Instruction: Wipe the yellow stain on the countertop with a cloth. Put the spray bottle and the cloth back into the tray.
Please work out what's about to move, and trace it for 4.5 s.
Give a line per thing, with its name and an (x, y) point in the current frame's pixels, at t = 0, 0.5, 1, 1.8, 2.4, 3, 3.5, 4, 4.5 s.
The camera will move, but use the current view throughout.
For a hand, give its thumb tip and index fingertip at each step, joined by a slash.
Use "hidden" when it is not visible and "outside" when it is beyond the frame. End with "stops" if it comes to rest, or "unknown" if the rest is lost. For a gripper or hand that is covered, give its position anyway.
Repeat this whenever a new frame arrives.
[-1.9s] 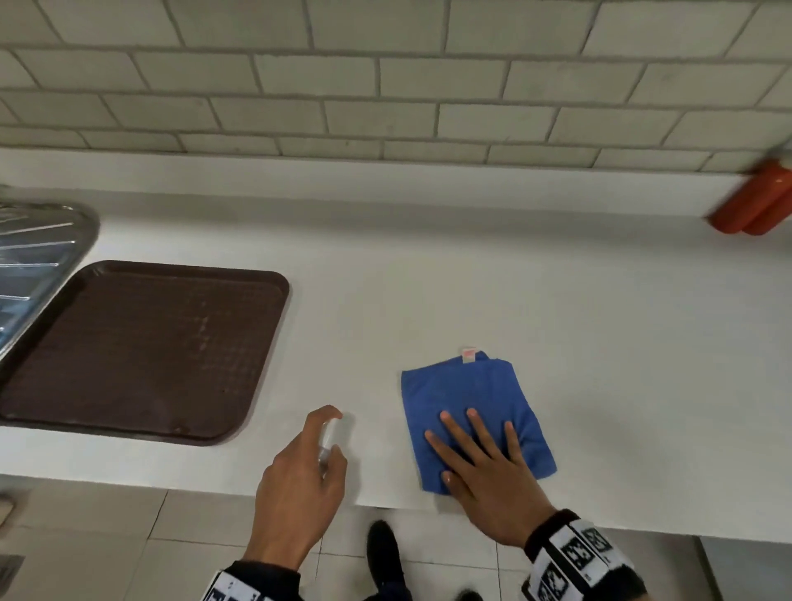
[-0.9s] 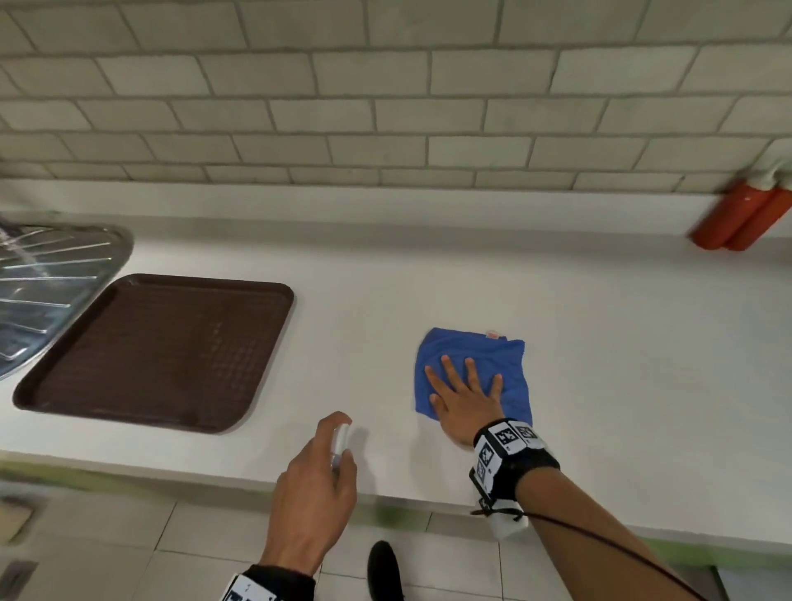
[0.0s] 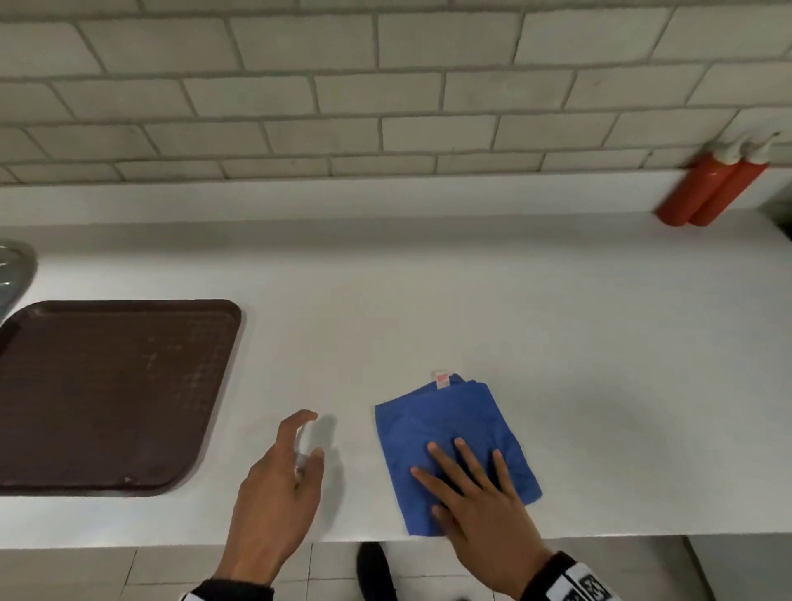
blue cloth: (453, 451) (494, 461) (630, 458) (464, 398) (529, 434) (505, 451) (504, 465) (494, 446) (277, 413)
small clear spray bottle: (303, 449) (333, 476) (383, 454) (295, 408) (337, 433) (379, 495) (401, 506) (355, 471) (159, 429)
left hand: (320, 447)/(312, 412) (352, 475)/(348, 443) (400, 459)/(395, 416) (314, 411)/(309, 373) (351, 434)/(351, 404) (399, 494)/(382, 452) (423, 510)/(406, 468) (377, 473)/(364, 442) (183, 426)/(173, 406)
right hand: (439, 507)/(420, 478) (437, 463)/(432, 428) (563, 435)/(567, 394) (384, 409)/(399, 383) (477, 462)/(470, 429) (473, 536)/(453, 491) (538, 586)/(496, 521) (483, 464)/(474, 466) (274, 366)/(279, 369)

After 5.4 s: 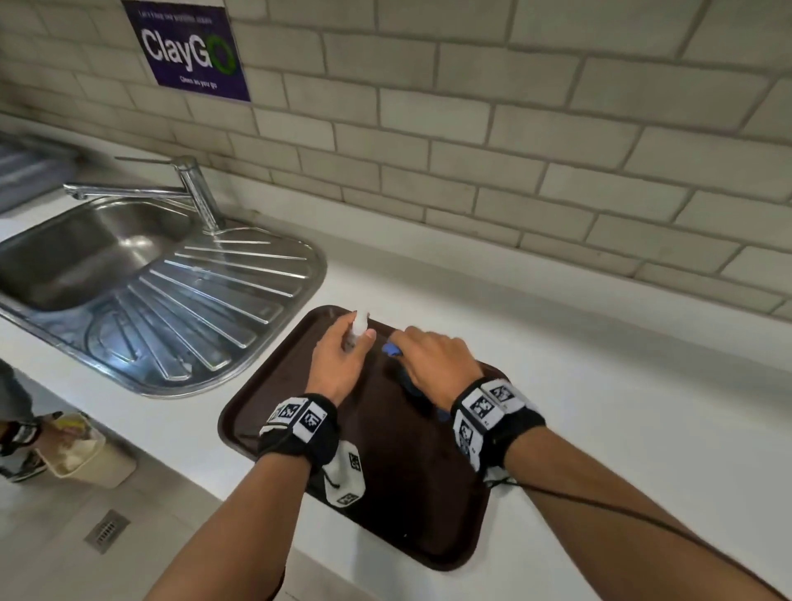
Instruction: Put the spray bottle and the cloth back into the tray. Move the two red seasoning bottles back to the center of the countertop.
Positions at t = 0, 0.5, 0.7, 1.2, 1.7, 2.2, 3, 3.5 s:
blue cloth: (408, 372) (415, 414) (412, 420) (416, 434) (416, 434) hidden hidden hidden
small clear spray bottle: (356, 331) (349, 349) (350, 354) (360, 363) (360, 363) hidden hidden hidden
left hand: (371, 332)/(364, 316) (360, 350)/(356, 334) (363, 355)/(358, 338) (386, 414)/(362, 383) outside outside outside outside
right hand: (400, 356)/(395, 343) (398, 474)/(381, 445) (401, 499)/(383, 452) (476, 510)/(460, 475) outside outside outside outside

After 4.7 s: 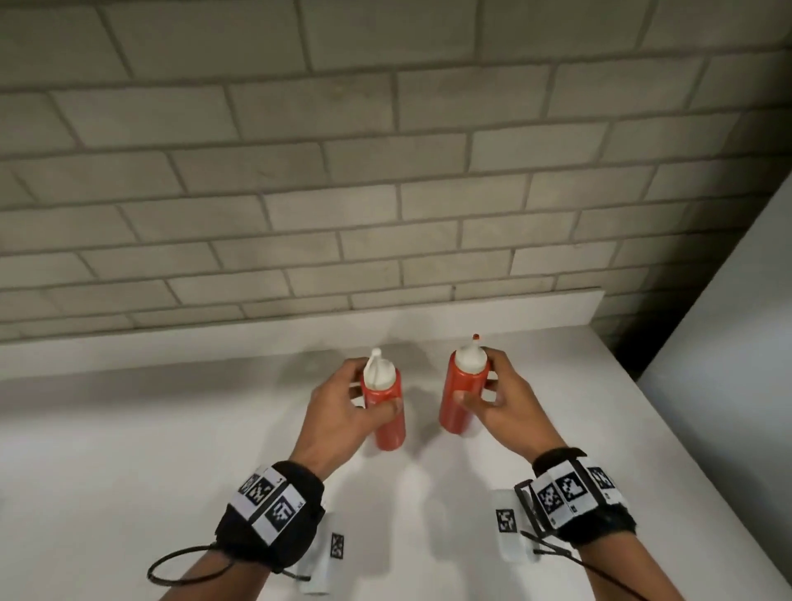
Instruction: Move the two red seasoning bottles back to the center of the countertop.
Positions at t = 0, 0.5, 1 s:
red squeeze bottle: (384, 403) (200, 444) (219, 356)
red squeeze bottle: (463, 389) (292, 421) (269, 354)
left hand: (397, 407)/(384, 367) (217, 443)/(206, 406) (231, 351)/(222, 329)
right hand: (457, 397)/(469, 354) (286, 425)/(300, 380) (262, 357)/(278, 328)

